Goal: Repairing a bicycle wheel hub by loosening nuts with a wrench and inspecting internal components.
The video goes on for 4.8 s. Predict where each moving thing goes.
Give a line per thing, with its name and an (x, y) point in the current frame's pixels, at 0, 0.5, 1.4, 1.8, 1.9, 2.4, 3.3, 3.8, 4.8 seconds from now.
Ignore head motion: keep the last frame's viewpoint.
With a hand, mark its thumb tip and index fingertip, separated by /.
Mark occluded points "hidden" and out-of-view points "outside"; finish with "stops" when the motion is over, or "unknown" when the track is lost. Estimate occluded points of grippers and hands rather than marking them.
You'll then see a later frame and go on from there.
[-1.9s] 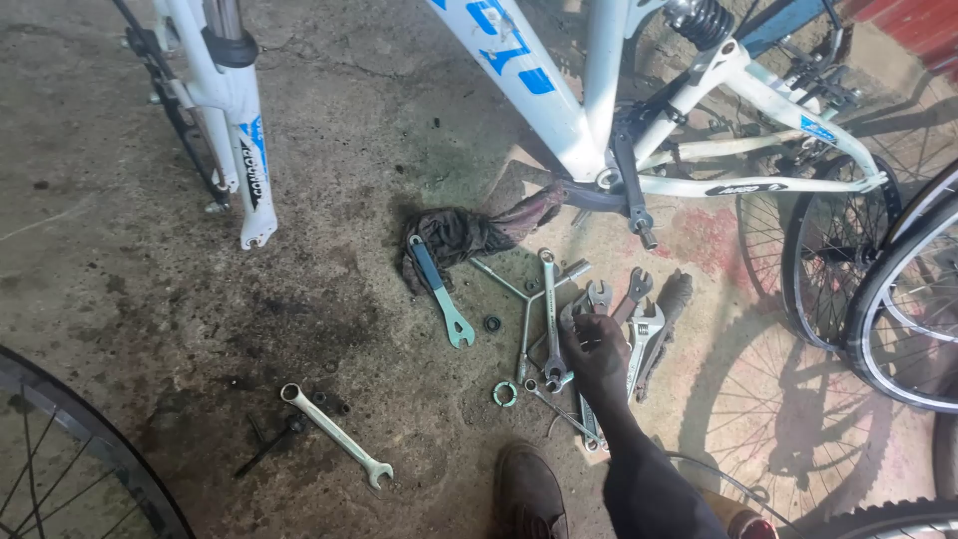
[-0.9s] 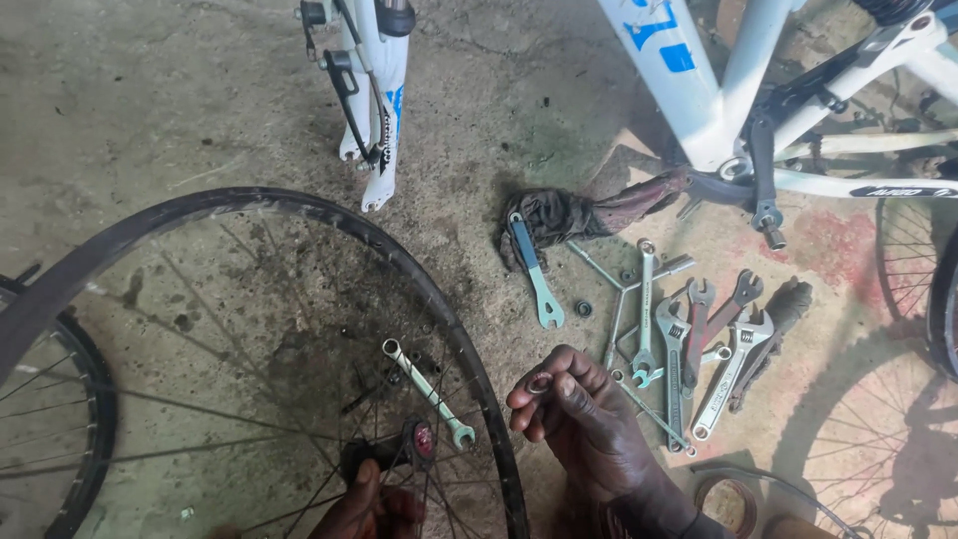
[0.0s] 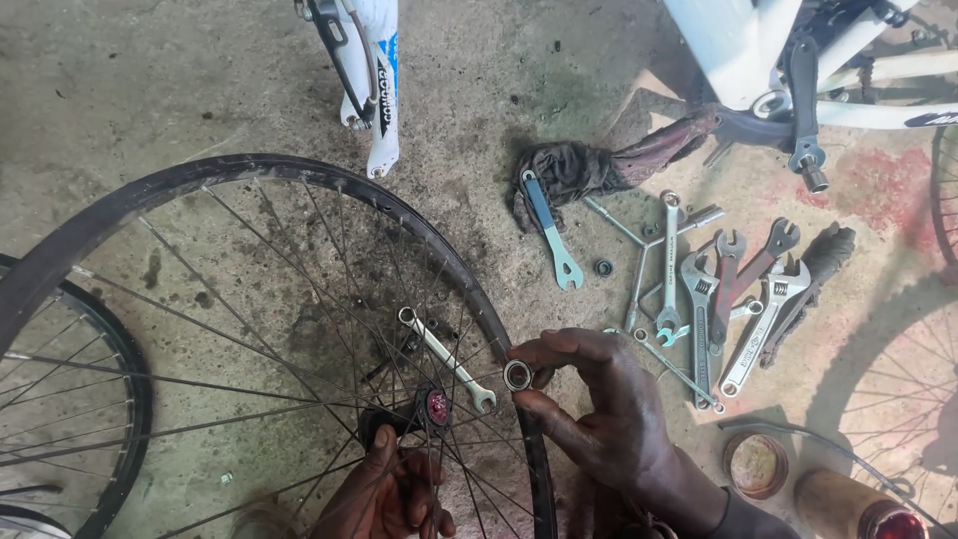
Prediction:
black spoked bicycle wheel: (307, 389) (299, 396) (289, 393) (289, 392) (290, 391) (293, 393) (294, 399) (318, 405) (420, 386)
small metal hub ring: (516, 374) (506, 378) (440, 412) (438, 416) (440, 415) (442, 422) (442, 426) (431, 415) (455, 398)
left hand: (375, 429)/(442, 475) (369, 432)/(433, 479) (377, 436)/(443, 484) (375, 435)/(444, 480) (376, 437)/(443, 480) (378, 437)/(443, 483) (382, 443)/(444, 490) (372, 438)/(438, 486) outside/(193, 420)
right hand: (522, 403)/(550, 346) (504, 412)/(525, 393) (445, 447)/(445, 425) (451, 442)/(447, 429) (451, 440)/(453, 431) (453, 439)/(447, 413) (454, 436)/(454, 420) (482, 403)/(472, 392) (454, 444)/(492, 401)

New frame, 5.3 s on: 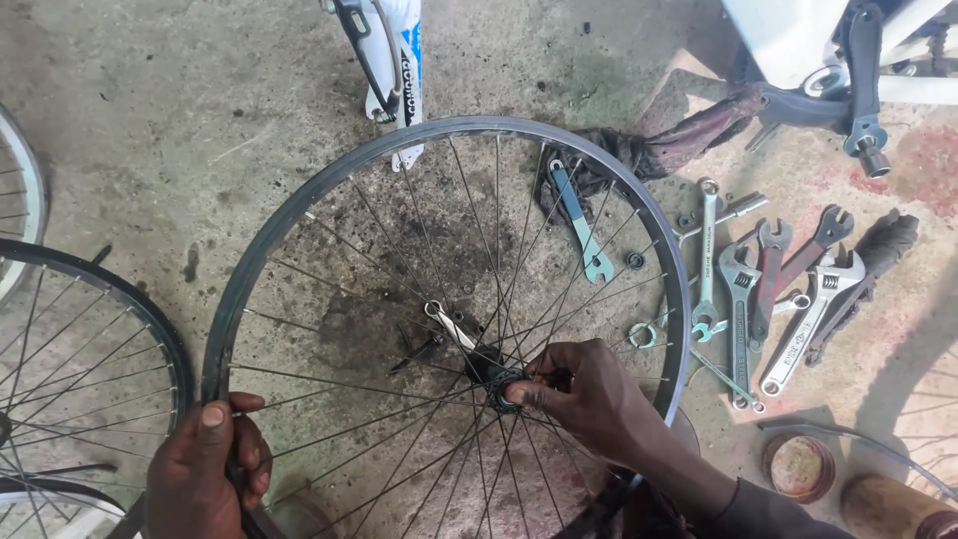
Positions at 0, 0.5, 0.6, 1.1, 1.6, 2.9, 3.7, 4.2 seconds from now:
black spoked bicycle wheel: (457, 359) (452, 355) (453, 354) (451, 355) (449, 359) (371, 360) (413, 376) (411, 359)
blue-handled cone wrench: (579, 222) (579, 222) (579, 222) (579, 222) (579, 222) (579, 222) (670, 192) (580, 300)
left hand: (214, 405)/(255, 404) (214, 403)/(250, 404) (215, 406)/(250, 404) (217, 409)/(251, 410) (216, 410)/(252, 413) (182, 377)/(205, 347) (195, 407)/(222, 402) (199, 406)/(227, 400)
right hand: (507, 394)/(542, 403) (512, 406)/(536, 400) (512, 407)/(540, 408) (511, 406)/(537, 407) (513, 407)/(532, 403) (468, 346)/(478, 362) (650, 203)/(657, 208) (601, 423)/(570, 324)

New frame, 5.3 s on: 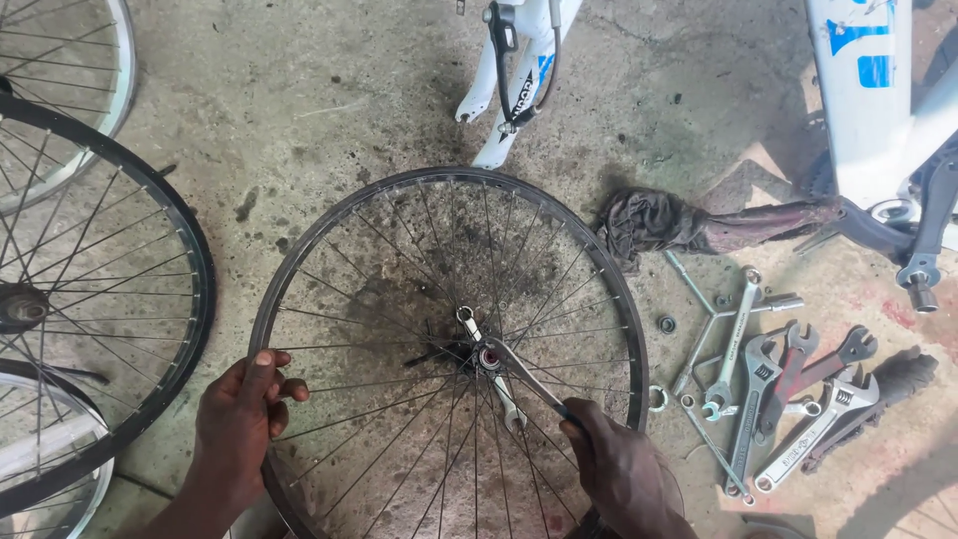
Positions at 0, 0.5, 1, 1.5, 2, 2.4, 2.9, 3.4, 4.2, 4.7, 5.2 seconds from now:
blue-handled cone wrench: (536, 386) (537, 386) (544, 385) (546, 377) (545, 375) (562, 382) (534, 388) (554, 391) (545, 385) (559, 385) (559, 381)
right hand: (564, 428)/(567, 412) (566, 426)/(569, 414) (570, 427)/(572, 417) (577, 423)/(580, 411) (577, 420)/(577, 411) (583, 425)/(588, 411) (569, 431)/(567, 415) (583, 436)/(586, 421) (571, 429)/(570, 419) (583, 433)/(583, 414) (583, 431)/(583, 415)

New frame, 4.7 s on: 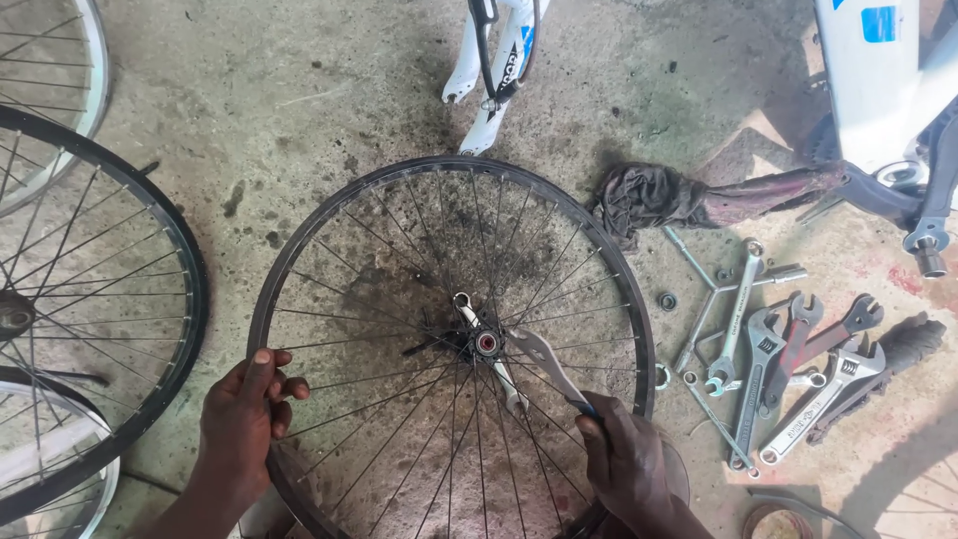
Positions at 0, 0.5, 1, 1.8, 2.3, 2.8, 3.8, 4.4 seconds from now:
black spoked bicycle wheel: (458, 350) (460, 351) (459, 350) (435, 340) (405, 308) (463, 336) (490, 336) (486, 344)
blue-handled cone wrench: (554, 371) (554, 368) (534, 365) (721, 326) (693, 305) (683, 312) (662, 326) (581, 369)
left hand: (262, 352)/(284, 361) (262, 353)/(285, 360) (262, 352)/(286, 360) (139, 358)/(212, 376) unknown
right hand: (580, 419)/(579, 400) (579, 417)/(579, 400) (569, 405)/(565, 397) (711, 363)/(682, 359) (686, 348)/(655, 350) unknown

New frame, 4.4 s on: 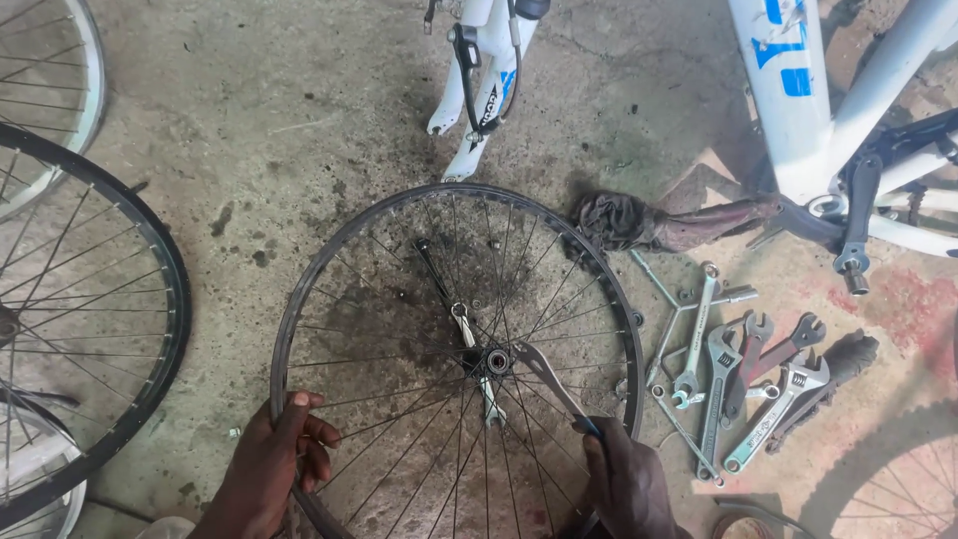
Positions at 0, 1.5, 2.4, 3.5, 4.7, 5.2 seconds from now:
blue-handled cone wrench: (557, 388) (570, 392) (574, 399) (558, 388) (552, 399) (547, 395)

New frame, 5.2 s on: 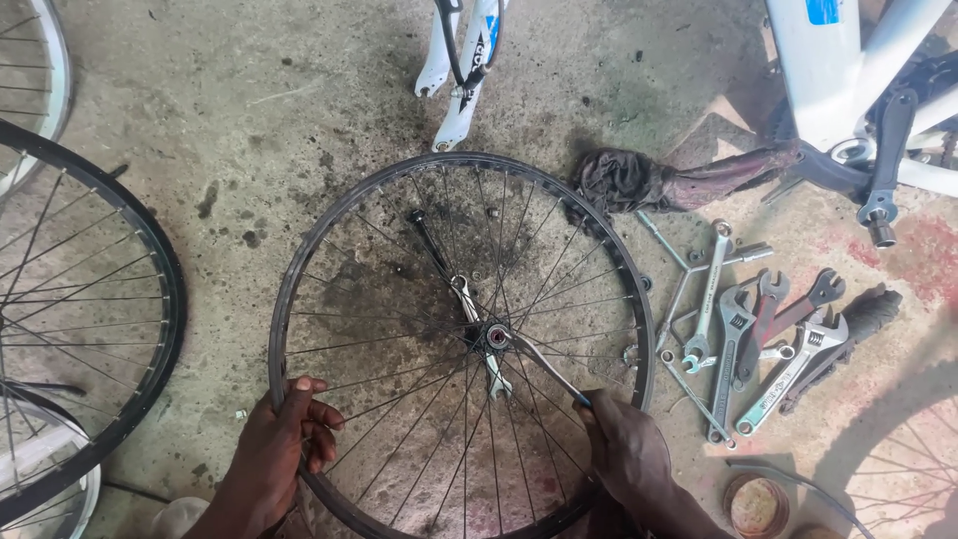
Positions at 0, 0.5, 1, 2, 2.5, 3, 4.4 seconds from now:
blue-handled cone wrench: (552, 370) (552, 347) (537, 360) (544, 348) (700, 262) (668, 258) (662, 253)
left hand: (305, 380)/(327, 387) (305, 379)/(325, 388) (301, 376)/(322, 387) (300, 375)/(323, 387) (299, 379)/(316, 391) (305, 380)/(318, 392) (306, 333)/(297, 322)
right hand: (582, 407)/(586, 413) (591, 381)/(585, 380) (580, 386)/(583, 388) (580, 373)/(577, 376) (695, 316)/(707, 295) (635, 334)/(656, 316) (649, 317)/(658, 315)

